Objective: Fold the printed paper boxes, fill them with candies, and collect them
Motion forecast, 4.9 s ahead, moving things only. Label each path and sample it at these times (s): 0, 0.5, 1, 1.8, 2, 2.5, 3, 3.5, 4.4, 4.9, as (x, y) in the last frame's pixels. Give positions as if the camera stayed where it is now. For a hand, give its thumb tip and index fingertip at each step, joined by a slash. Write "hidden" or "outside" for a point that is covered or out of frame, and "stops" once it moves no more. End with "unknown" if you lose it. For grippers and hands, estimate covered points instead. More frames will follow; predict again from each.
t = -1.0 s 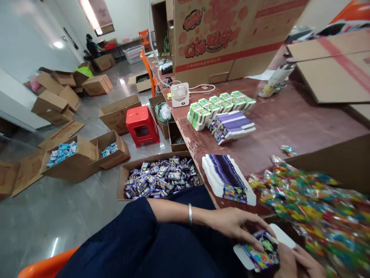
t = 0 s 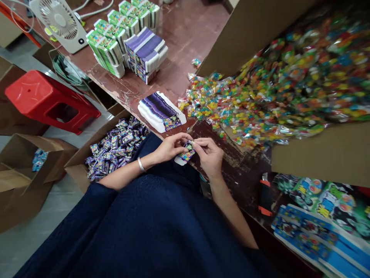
purple printed paper box: (187, 151) (185, 139) (192, 144) (193, 144) (193, 143) (194, 145) (197, 147) (192, 148) (172, 123) (180, 129)
clear packet of colorful candy: hidden (222, 136) (212, 142) hidden hidden hidden hidden hidden hidden hidden
left hand: (189, 152)/(191, 142) (181, 145)/(180, 134) (191, 150)/(193, 144) (191, 149)/(193, 142) (191, 149)/(193, 142) (195, 150)/(194, 137) (200, 150)/(195, 140) (192, 151)/(193, 138) (152, 120)/(148, 103) (178, 118)/(163, 100)
right hand: (193, 144)/(193, 145) (218, 136)/(222, 133) (215, 135)/(220, 137) (199, 134)/(200, 140) (200, 137)/(201, 137) (204, 139)/(195, 142) (200, 142)/(204, 141) (195, 140)/(200, 142) (186, 128)/(184, 124) (203, 136)/(201, 133)

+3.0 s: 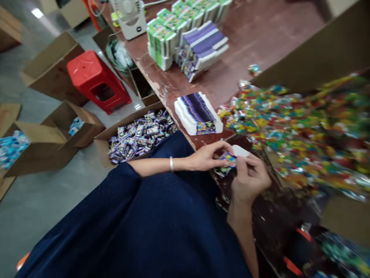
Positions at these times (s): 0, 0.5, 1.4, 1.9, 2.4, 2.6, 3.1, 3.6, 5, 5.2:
stack of flat purple paper boxes: (197, 114) (197, 114) (197, 113) (202, 117) (200, 118) (199, 118) (207, 122) stops
purple printed paper box: (228, 161) (221, 161) (205, 128) (213, 137) (221, 154) (223, 152) (239, 167) (230, 165) (222, 163) (222, 163)
left hand: (232, 166)/(228, 153) (222, 164)/(227, 151) (185, 119)/(185, 101) (213, 125)/(200, 102) (224, 149)/(219, 123) (226, 156)/(222, 130) (242, 173)/(234, 168) (234, 171)/(232, 173) (223, 161)/(223, 148) (221, 161)/(228, 148)
right hand: (235, 157)/(238, 158) (228, 153)/(233, 157) (221, 137)/(219, 133) (236, 151)/(234, 148) (235, 153)/(239, 149) (234, 150)/(235, 149) (260, 162)/(256, 163) (228, 168)/(233, 167) (234, 154)/(236, 158) (235, 152)/(236, 156)

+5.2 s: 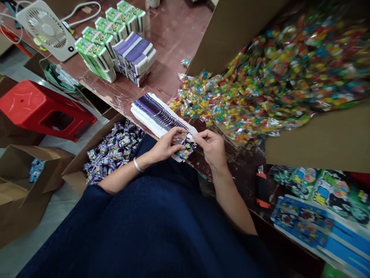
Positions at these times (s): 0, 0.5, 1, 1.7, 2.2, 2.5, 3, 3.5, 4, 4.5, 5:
purple printed paper box: (185, 149) (186, 151) (193, 143) (194, 143) (195, 142) (191, 149) (190, 146) (184, 144) hidden hidden hidden
purple printed paper box: hidden hidden hidden hidden hidden hidden hidden hidden (181, 139) (184, 138) (192, 138)
clear packet of colorful candy: hidden hidden (240, 139) (212, 143) hidden hidden hidden hidden hidden hidden hidden
left hand: (185, 147)/(186, 134) (189, 147)/(189, 141) (189, 150)/(190, 139) (188, 147)/(191, 141) (192, 149)/(194, 129) (195, 151)/(194, 140) (190, 148)/(189, 137) (187, 143)/(186, 132) (128, 135)/(125, 127) (175, 143)/(173, 130) (186, 145)/(184, 135)
right hand: (191, 136)/(194, 138) (193, 143)/(193, 142) (237, 143)/(237, 142) (220, 145)/(221, 147) (204, 140)/(202, 132) (199, 141)/(199, 142) (195, 136)/(198, 138) (180, 157)/(189, 131) (176, 152)/(186, 126) (195, 136)/(194, 131) (206, 135)/(208, 137)

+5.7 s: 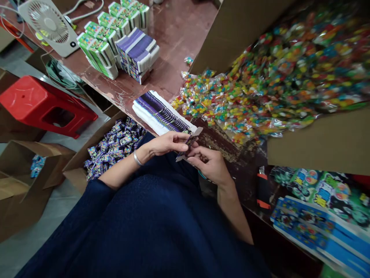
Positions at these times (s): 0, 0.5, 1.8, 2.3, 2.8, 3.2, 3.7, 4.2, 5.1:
purple printed paper box: (189, 144) (186, 150) (186, 148) (187, 150) (193, 151) (197, 144) (195, 145) (197, 142) (190, 145)
clear packet of colorful candy: hidden hidden hidden hidden hidden (242, 141) (216, 144) hidden hidden
left hand: (190, 149)/(198, 144) (190, 157)/(195, 153) (190, 148)/(185, 134) (190, 152)/(192, 134) (193, 149)/(184, 142) (192, 149)/(193, 139) (187, 151)/(195, 144) (194, 150)/(197, 130) (191, 152)/(190, 136)
right hand: (189, 154)/(190, 150) (193, 151)/(198, 147) (194, 137)/(197, 138) (196, 137)/(199, 141) (220, 139)/(221, 137) (238, 142)/(237, 141) (221, 142)/(216, 141) (214, 140)/(213, 135) (196, 137)/(200, 138)

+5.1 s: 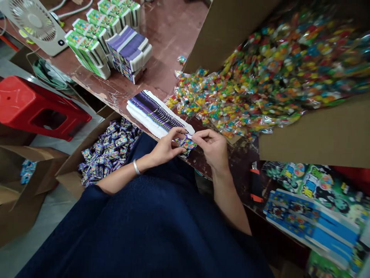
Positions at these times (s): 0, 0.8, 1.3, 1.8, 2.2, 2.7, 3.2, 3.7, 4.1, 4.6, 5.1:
purple printed paper box: hidden (180, 135) (182, 135) (189, 145) (184, 141) (186, 146) (186, 138) (183, 144) (181, 144) (182, 146) (184, 149)
left hand: (186, 151)/(185, 135) (128, 137)/(132, 125) (175, 139)/(178, 125) (191, 150)/(186, 148) (186, 146)/(194, 139) (185, 153)/(194, 146) (187, 137)/(183, 131) (186, 144)/(184, 135) (184, 144)/(182, 132) (184, 144)/(188, 133) (184, 148)/(193, 138)
right hand: (191, 136)/(195, 136) (196, 131)/(196, 129) (193, 132)/(192, 129) (202, 136)/(204, 137) (190, 146)/(192, 135) (185, 153)/(191, 144) (191, 138)/(191, 139) (192, 136)/(192, 137) (189, 136)/(192, 137) (189, 140)/(191, 139) (192, 141)/(193, 141)

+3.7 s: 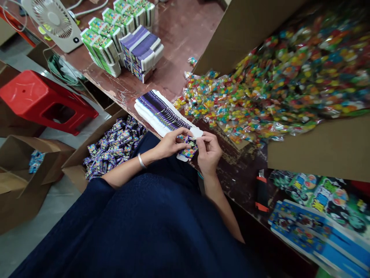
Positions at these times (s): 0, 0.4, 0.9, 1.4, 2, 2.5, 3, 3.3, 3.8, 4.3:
purple printed paper box: (189, 146) (187, 146) (187, 147) (189, 150) (190, 152) (197, 144) (200, 145) (198, 148) (197, 146) (193, 146)
clear packet of colorful candy: hidden hidden hidden hidden hidden (236, 139) (224, 141) hidden hidden hidden
left hand: (192, 146)/(191, 136) (190, 145)/(188, 134) (190, 146)/(195, 135) (190, 149)/(199, 140) (191, 150)/(194, 143) (193, 150)/(190, 136) (194, 147)/(195, 145) (194, 151)/(196, 147) (196, 151)/(198, 137) (194, 149)/(192, 135)
right hand: (198, 138)/(198, 140) (195, 138)/(199, 139) (196, 142)/(198, 141) (198, 144)/(200, 143) (197, 149)/(194, 145) (233, 140)/(237, 138) (231, 141)/(233, 139) (206, 142)/(203, 142) (205, 143)/(204, 140) (200, 139)/(205, 141)

